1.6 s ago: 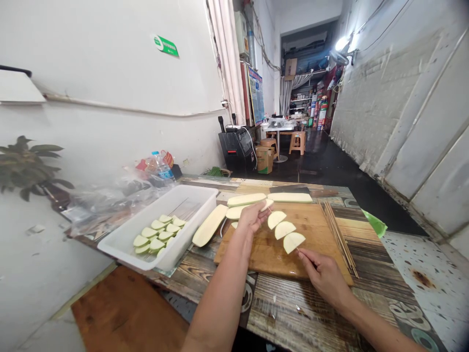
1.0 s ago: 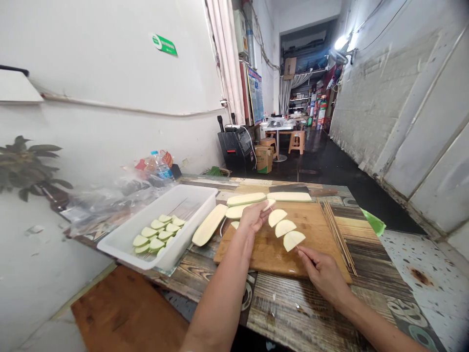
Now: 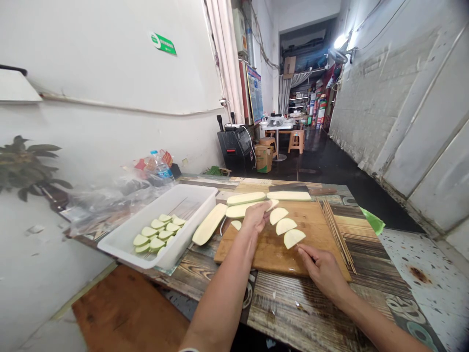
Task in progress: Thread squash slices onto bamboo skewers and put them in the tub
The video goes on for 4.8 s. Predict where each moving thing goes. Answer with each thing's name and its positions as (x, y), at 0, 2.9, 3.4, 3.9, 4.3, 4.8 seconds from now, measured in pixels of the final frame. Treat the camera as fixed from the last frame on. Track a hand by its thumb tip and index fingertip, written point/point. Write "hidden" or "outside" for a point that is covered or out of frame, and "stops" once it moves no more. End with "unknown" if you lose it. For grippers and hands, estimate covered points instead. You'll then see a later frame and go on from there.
left hand: (272, 202)/(273, 202) (267, 205)/(272, 200) (264, 208)/(270, 205) (237, 228)/(234, 226) (242, 229)/(238, 228) (239, 227)/(237, 222)

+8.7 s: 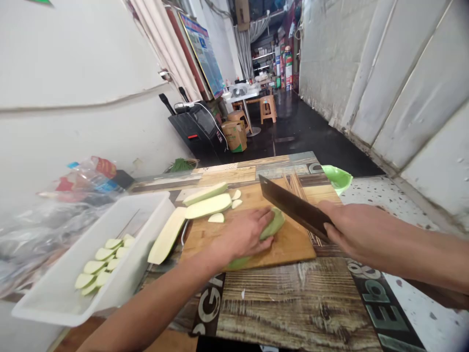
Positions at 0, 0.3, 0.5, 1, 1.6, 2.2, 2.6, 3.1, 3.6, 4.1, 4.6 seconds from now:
long squash half: (260, 238) (261, 231) (260, 234) (259, 248) (257, 248) stops
cleaver: (293, 207) (290, 207) (293, 206) (292, 207) (292, 210) (294, 212) (293, 216) (290, 214) (285, 213) (284, 218) (281, 217)
left hand: (272, 236)/(275, 212) (275, 225)/(281, 221) (279, 224)/(282, 219) (281, 224)/(282, 220) (280, 224)/(282, 223) (280, 224)/(283, 223) (280, 226)/(283, 225) (277, 226)/(279, 224) (277, 225)/(278, 224) (277, 227)/(276, 227) (273, 230)/(272, 231)
right hand: (326, 229)/(321, 223) (329, 233)/(325, 233) (328, 231)/(328, 232) (335, 231)/(326, 228) (336, 230)/(325, 227) (341, 233)/(333, 236) (333, 241)/(324, 235) (334, 237)/(323, 233) (327, 236)/(321, 235) (331, 244)/(321, 241) (328, 240)/(323, 241)

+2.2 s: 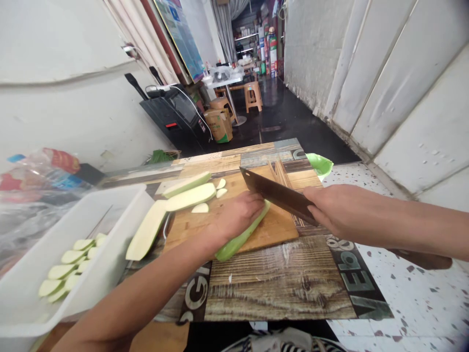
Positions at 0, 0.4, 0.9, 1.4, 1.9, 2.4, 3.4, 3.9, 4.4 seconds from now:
cleaver: (277, 195) (277, 200) (273, 198) (269, 198) (267, 203) (264, 202) (261, 208) (264, 213) (260, 213)
left hand: (265, 209)/(268, 207) (265, 211)/(268, 209) (263, 211)/(264, 209) (262, 209)/(263, 209) (263, 212)/(262, 212) (259, 215)/(258, 216) (254, 217)/(257, 218) (253, 220)/(258, 218) (250, 220)/(256, 219)
right hand: (321, 211)/(314, 214) (314, 219)/(306, 215) (315, 215)/(305, 213) (308, 215)/(303, 215) (312, 222)/(303, 220) (309, 218)/(304, 220) (306, 224)/(300, 223) (303, 227)/(297, 224) (305, 228)/(298, 226)

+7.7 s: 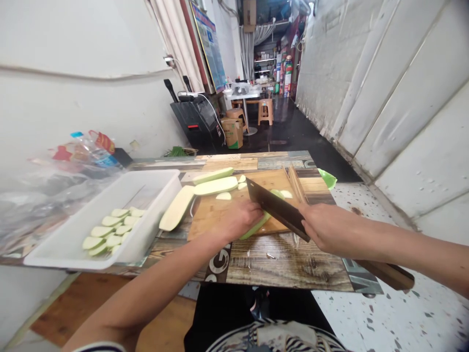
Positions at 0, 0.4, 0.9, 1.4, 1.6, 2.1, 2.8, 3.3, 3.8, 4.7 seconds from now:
long squash half: (256, 226) (253, 228) (254, 228) (262, 214) (264, 213) (263, 216) (264, 218) (262, 218) (262, 217) (256, 223)
left hand: (265, 215)/(265, 215) (264, 218)/(264, 215) (262, 219)/(262, 217) (264, 221)/(266, 215) (268, 220)/(268, 214) (268, 221)/(267, 215) (270, 224)/(265, 218) (262, 224)/(262, 219) (263, 226)/(260, 221) (254, 237)/(262, 218)
right hand: (309, 226)/(301, 221) (306, 227)/(297, 221) (305, 232)/(301, 233) (303, 215)/(299, 215) (306, 216)/(306, 216) (308, 221)/(302, 219) (309, 226)/(303, 225) (309, 224)/(304, 221) (308, 223)/(305, 222) (303, 227)/(303, 228)

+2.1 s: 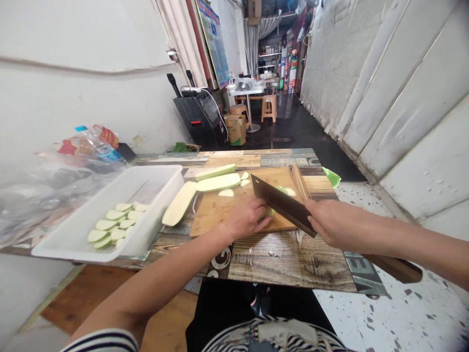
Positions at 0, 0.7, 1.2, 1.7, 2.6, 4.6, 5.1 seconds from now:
long squash half: (266, 213) (267, 215) (264, 216) (264, 214) (259, 220) (260, 224) hidden
cleaver: (283, 203) (283, 206) (281, 205) (281, 204) (281, 212) (282, 220) (280, 220)
left hand: (271, 219)/(270, 213) (273, 222)/(268, 215) (265, 222)/(264, 217) (265, 224)/(262, 218) (256, 234)/(265, 215) (257, 220)/(260, 224) unknown
right hand: (312, 220)/(306, 218) (313, 225)/(307, 224) (313, 223)/(308, 220) (312, 221)/(309, 221) (307, 225)/(306, 227) (314, 238)/(309, 239) (310, 236)/(309, 238)

